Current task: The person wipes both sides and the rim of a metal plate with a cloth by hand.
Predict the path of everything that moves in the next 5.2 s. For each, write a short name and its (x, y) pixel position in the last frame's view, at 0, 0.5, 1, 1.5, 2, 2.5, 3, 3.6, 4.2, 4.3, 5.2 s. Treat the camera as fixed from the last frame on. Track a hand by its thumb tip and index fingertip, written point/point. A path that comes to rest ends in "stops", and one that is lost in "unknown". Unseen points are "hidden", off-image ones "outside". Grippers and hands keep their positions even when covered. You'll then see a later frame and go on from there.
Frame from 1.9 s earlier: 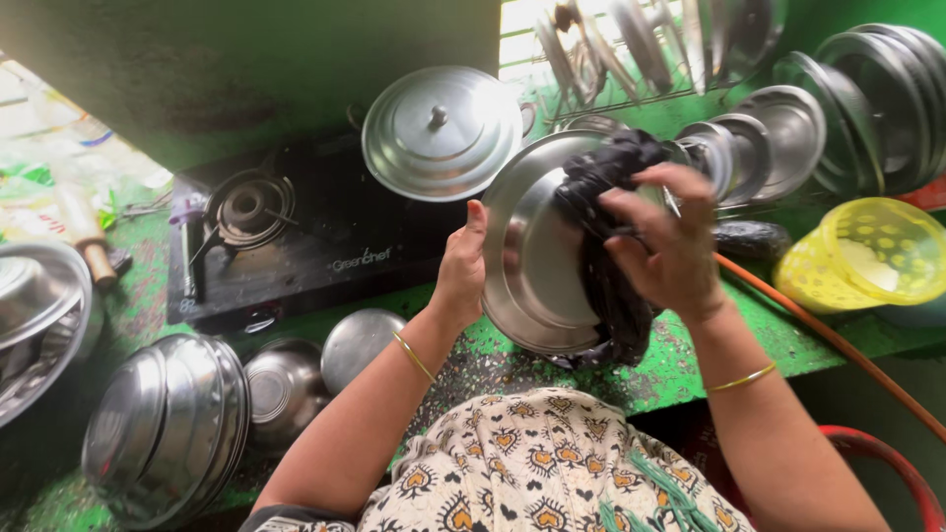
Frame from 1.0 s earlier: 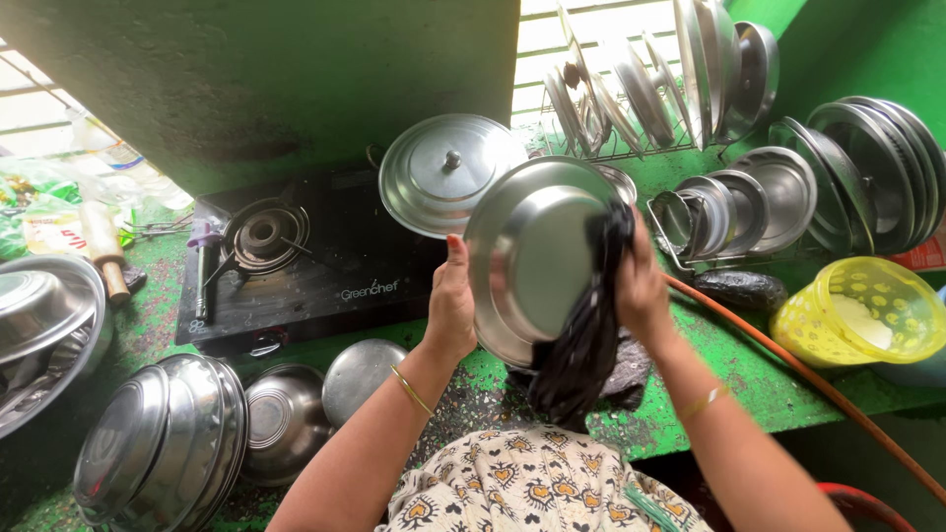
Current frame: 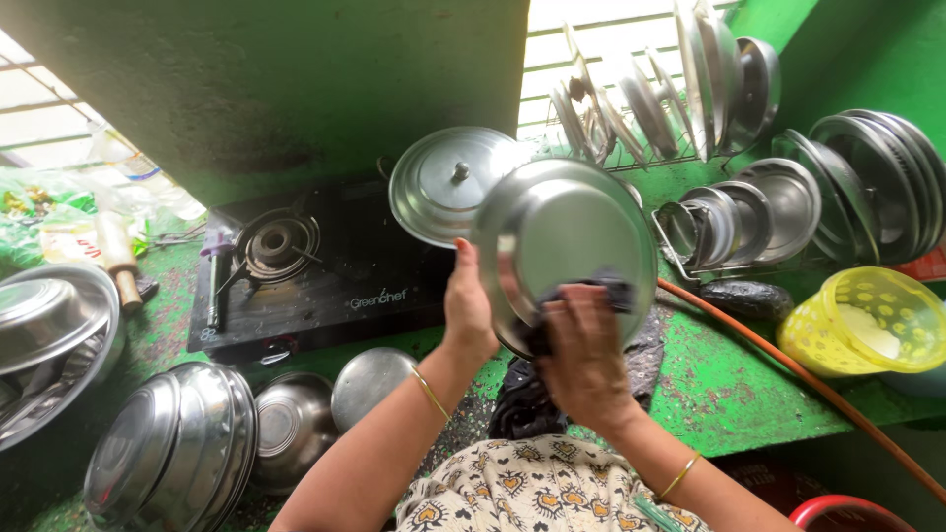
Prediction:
round steel plate: (565, 259) (569, 264) (594, 267) (548, 255) (577, 279) (595, 262) (545, 241) (568, 277) (589, 288) (584, 292) (577, 280)
dark wiping cloth: (576, 310) (601, 324) (585, 313) (578, 325) (603, 316) (581, 277) (579, 314) (618, 311) (590, 296) (604, 314) (621, 314)
left hand: (456, 242)/(502, 237) (482, 244)/(524, 273) (503, 270)/(547, 274) (442, 244)/(492, 237) (516, 281)/(533, 315) (519, 267)/(530, 301) (439, 240)/(488, 227) (497, 268)/(518, 309) (523, 268)/(538, 312) (529, 284)/(529, 327) (507, 279)/(505, 318)
right hand: (548, 340)/(560, 295) (654, 235)/(641, 193) (543, 310)/(535, 263) (578, 346)/(588, 300) (639, 209)/(641, 165) (554, 281)/(568, 225) (583, 312)/(615, 271) (653, 232)/(650, 180) (572, 283)/(581, 228) (622, 238)/(635, 179) (648, 279)/(661, 233)

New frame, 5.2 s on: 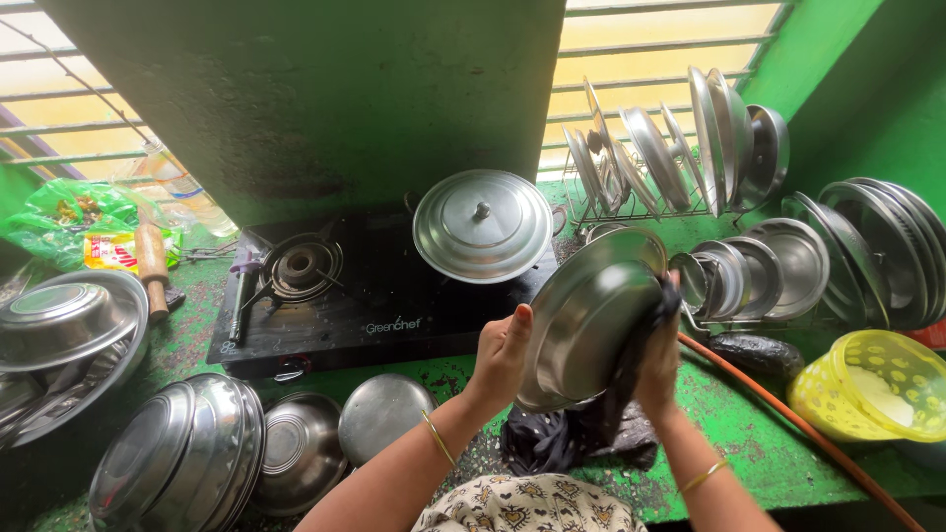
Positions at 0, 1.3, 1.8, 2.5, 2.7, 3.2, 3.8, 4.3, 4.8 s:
round steel plate: (591, 318) (600, 330) (584, 302) (599, 342) (607, 326) (598, 332) (598, 330) (576, 287) (585, 311)
dark wiping cloth: (633, 355) (613, 366) (594, 354) (610, 320) (637, 334) (616, 339) (604, 336) (574, 343) (642, 324)
left hand: (523, 311)/(518, 350) (556, 323)/(546, 356) (508, 290)/(553, 307) (560, 332)/(555, 367) (551, 329)/(541, 364) (542, 320)/(532, 359) (546, 320)/(532, 356) (484, 285)/(522, 296) (515, 317)/(526, 356)
right hand: (661, 321)/(675, 277) (648, 283)/(674, 229) (587, 373)/(604, 327) (580, 323)/(594, 267) (648, 279)/(676, 244) (617, 318)/(627, 306) (582, 333)/(596, 326) (551, 383)/(568, 341) (643, 290)/(669, 249)

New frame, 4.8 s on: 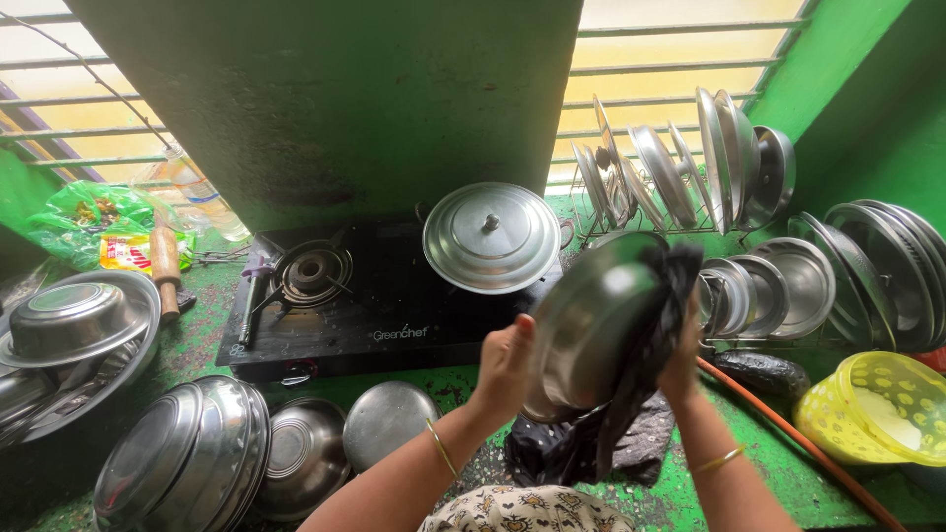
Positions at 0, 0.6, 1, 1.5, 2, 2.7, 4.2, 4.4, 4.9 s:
round steel plate: (594, 325) (603, 337) (611, 336) (612, 348) (586, 307) (581, 313) (623, 349) (621, 338) (616, 361)
dark wiping cloth: (650, 340) (588, 363) (599, 338) (649, 359) (591, 371) (607, 378) (632, 367) (662, 359) (612, 362)
left hand: (526, 329)/(535, 368) (546, 322)/(543, 359) (573, 348)/(553, 378) (560, 348)/(554, 382) (501, 298)/(546, 303) (500, 303)/(545, 322) (572, 359)/(552, 387) (554, 355)/(543, 389) (563, 360)/(553, 390)
right hand: (652, 306)/(679, 266) (605, 325)/(613, 279) (584, 366)/(604, 326) (660, 333)/(670, 300) (564, 405)/(583, 351) (603, 377)/(650, 336) (663, 328)/(659, 308) (665, 341)/(671, 305) (607, 355)/(652, 306)

